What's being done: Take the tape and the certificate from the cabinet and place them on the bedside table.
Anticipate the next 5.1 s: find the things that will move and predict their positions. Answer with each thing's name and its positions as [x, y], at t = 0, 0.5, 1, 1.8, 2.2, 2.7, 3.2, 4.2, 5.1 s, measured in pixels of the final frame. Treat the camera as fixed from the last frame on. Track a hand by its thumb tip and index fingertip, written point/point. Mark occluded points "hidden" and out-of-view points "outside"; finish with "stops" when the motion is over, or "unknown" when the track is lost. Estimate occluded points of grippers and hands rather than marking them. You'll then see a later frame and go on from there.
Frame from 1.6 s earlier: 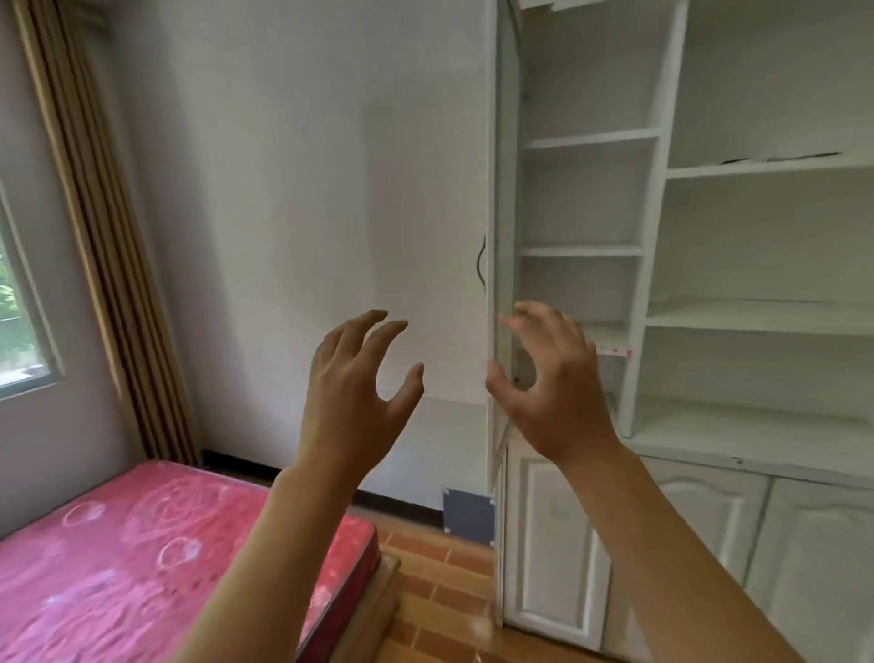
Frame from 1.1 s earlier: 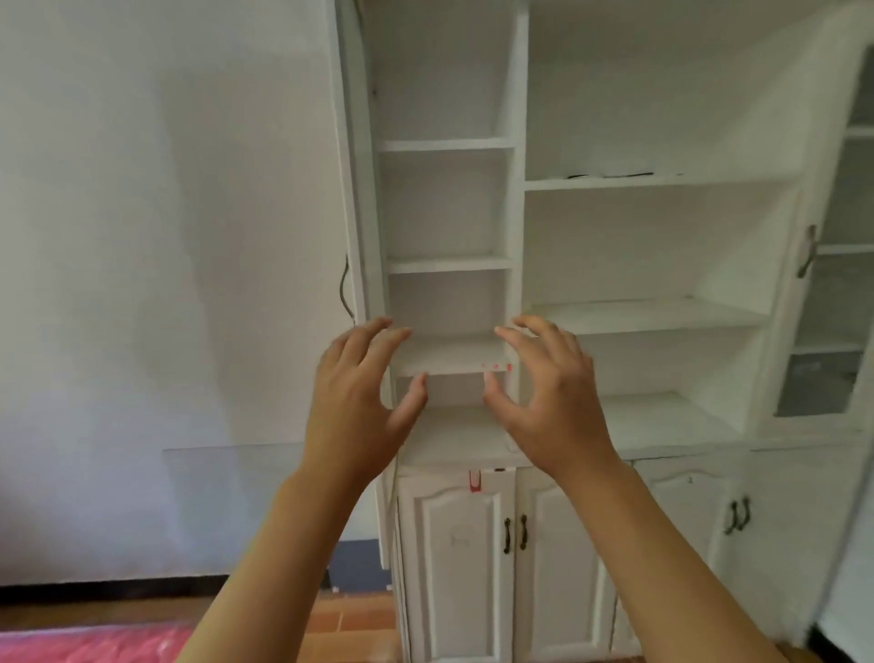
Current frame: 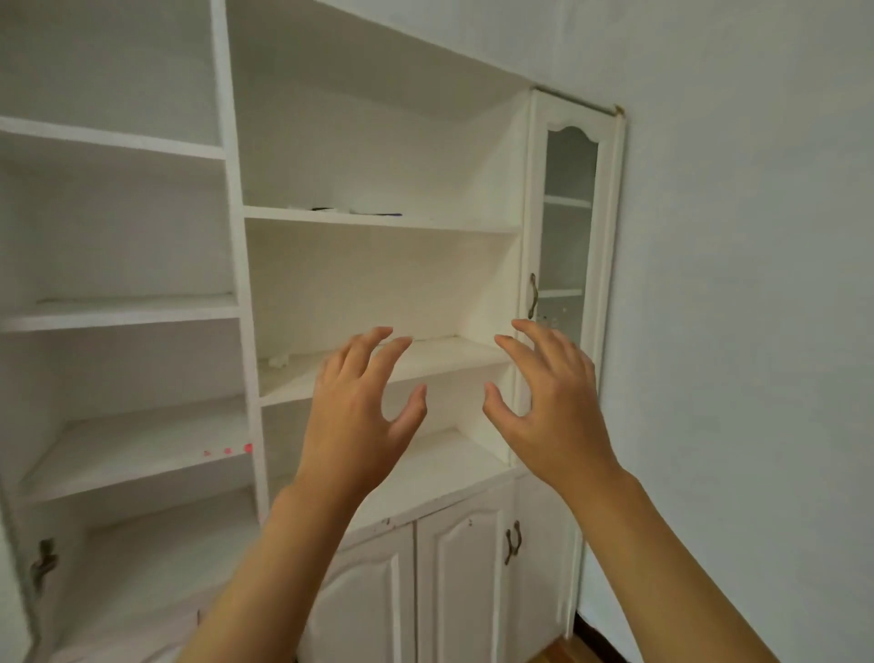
white cabinet door with glass panel: [567, 260] [567, 260] [567, 260] [567, 260] [567, 260] [571, 262] [571, 262] [581, 267] [636, 271]
left hand: [423, 387]/[407, 338] [539, 354]/[526, 322] [551, 334]/[539, 310] [527, 316]/[518, 299] [530, 313]/[518, 296] [526, 317]/[518, 298] [528, 320]/[517, 298] [558, 334]/[554, 302] [651, 342]/[645, 306]
right hand: [490, 385]/[500, 340] [585, 356]/[591, 324] [581, 337]/[586, 314] [540, 313]/[546, 296] [531, 305]/[536, 286] [531, 297]/[534, 276] [533, 296]/[534, 274] [563, 300]/[566, 276] [655, 316]/[661, 293]

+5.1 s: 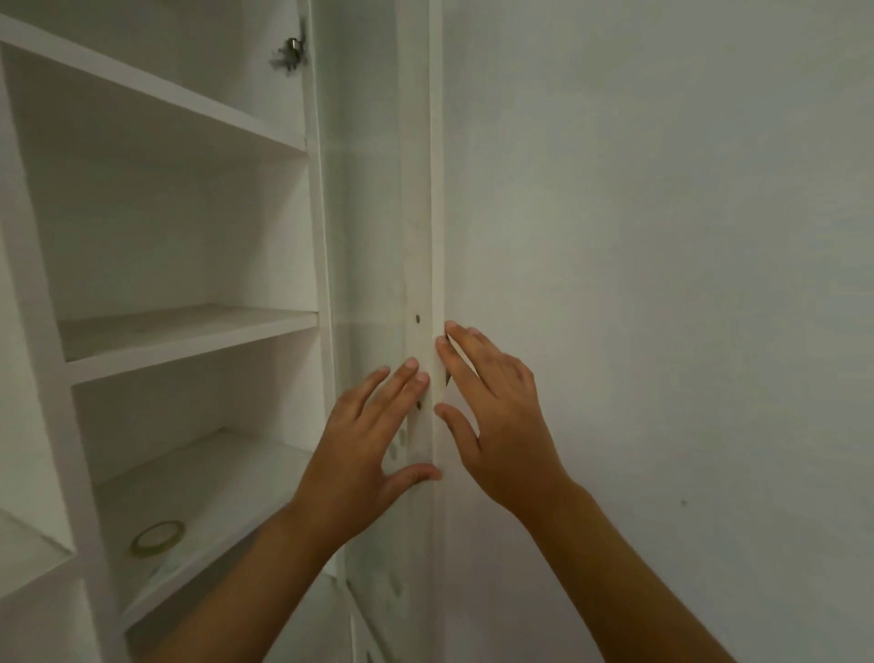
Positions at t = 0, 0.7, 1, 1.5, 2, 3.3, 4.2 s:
white cabinet door with glass panel: [382, 287] [420, 290] [424, 298] [425, 299] [368, 498] stops
left hand: [444, 467]/[417, 372] [510, 426]/[492, 362] [502, 426]/[493, 375] [484, 435]/[471, 384] [358, 500]/[338, 443] [208, 643]/[174, 595] [224, 614]/[177, 573]
right hand: [443, 397]/[449, 339] [516, 376]/[524, 326] [529, 368]/[534, 324] [526, 375]/[533, 329] [402, 445]/[405, 396] [169, 548]/[160, 519] [174, 558]/[174, 510]

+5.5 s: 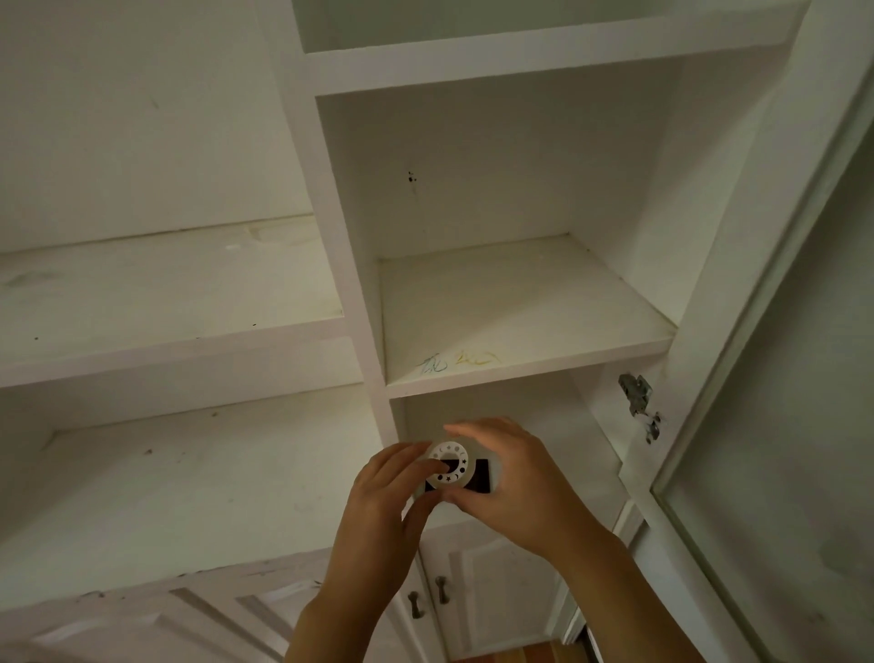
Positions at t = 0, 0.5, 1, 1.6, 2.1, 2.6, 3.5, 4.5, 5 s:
roll of clear tape: [449, 463] [426, 482] [417, 503] [424, 499] [428, 501] [419, 517] [302, 655] hidden hidden
dark certificate booklet with gold lettering: [467, 477] [467, 477] [455, 478] [452, 479] [454, 484] [467, 507] [421, 584] hidden hidden
left hand: [444, 493]/[447, 462] [426, 520]/[424, 486] [421, 542]/[414, 511] [428, 538]/[422, 509] [430, 536]/[424, 508] [420, 552]/[414, 523] outside unknown
right hand: [439, 490]/[447, 420] [463, 502]/[461, 449] [452, 504]/[459, 449] [454, 495]/[456, 457] [455, 505]/[460, 479] [469, 534]/[476, 509] [416, 623]/[431, 579] unknown

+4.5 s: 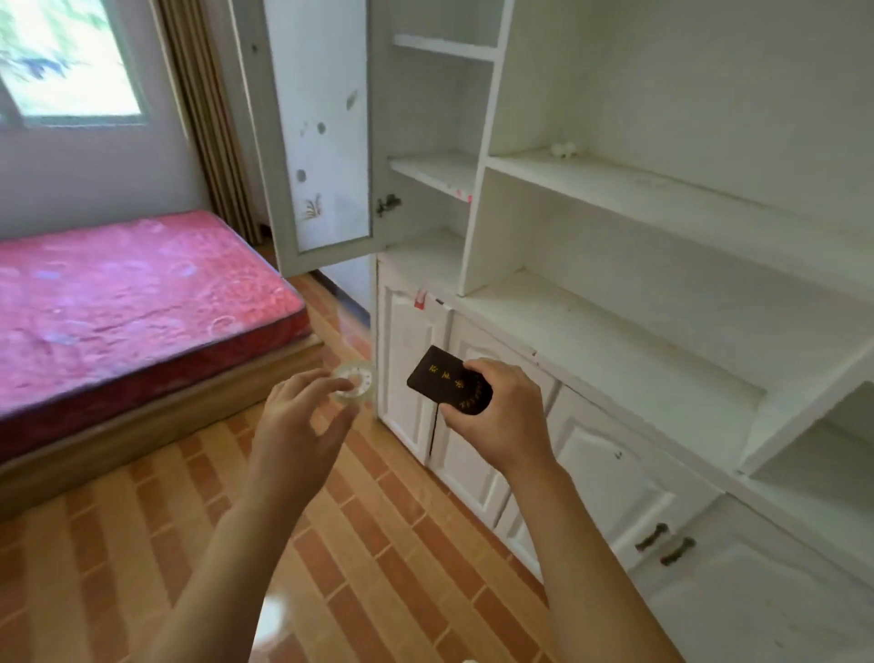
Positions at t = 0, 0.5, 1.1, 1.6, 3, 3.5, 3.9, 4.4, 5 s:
roll of clear tape: [352, 381] [227, 348] [174, 320] [110, 322] outside outside outside outside outside
dark certificate booklet with gold lettering: [449, 381] [307, 325] [241, 283] [182, 283] outside outside outside outside outside
left hand: [354, 413]/[350, 389] [235, 377]/[224, 355] [192, 340]/[176, 320] [131, 338]/[112, 320] outside outside outside outside outside
right hand: [442, 409]/[461, 369] [306, 347]/[314, 310] [248, 300]/[245, 269] [191, 299]/[183, 270] outside outside outside outside outside

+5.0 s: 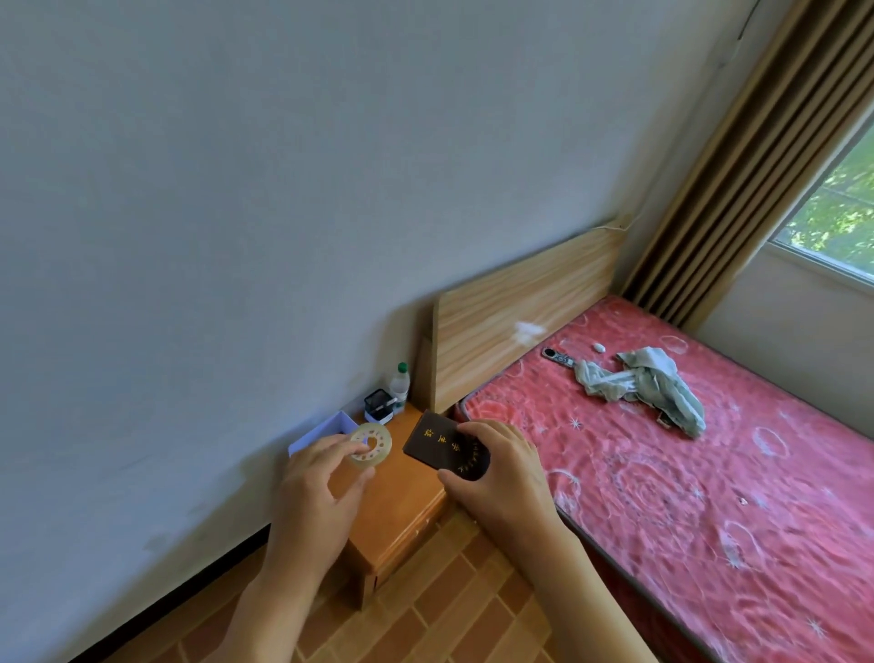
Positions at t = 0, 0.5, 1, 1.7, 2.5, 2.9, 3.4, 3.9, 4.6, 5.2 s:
roll of clear tape: [369, 444] [362, 352] [362, 339] [330, 413] [322, 468] stops
dark certificate booklet with gold lettering: [447, 446] [425, 341] [415, 328] [381, 408] [358, 464] [349, 470] [350, 470] [353, 469] [353, 483] [353, 486]
left hand: [370, 481]/[363, 452] [367, 372]/[365, 351] [366, 354]/[363, 336] [330, 421]/[331, 410] [321, 475]/[320, 467] [319, 485]/[316, 475] [322, 495]/[324, 480] [338, 485]/[346, 469] [352, 527]/[358, 504] [339, 527]/[345, 504]
right hand: [441, 471]/[453, 427] [422, 356]/[429, 332] [413, 337]/[418, 321] [374, 418]/[386, 404] [353, 473]/[364, 461] [345, 479]/[358, 466] [363, 494]/[359, 476] [364, 499]/[356, 483] [375, 497]/[370, 476] [358, 511]/[363, 488]

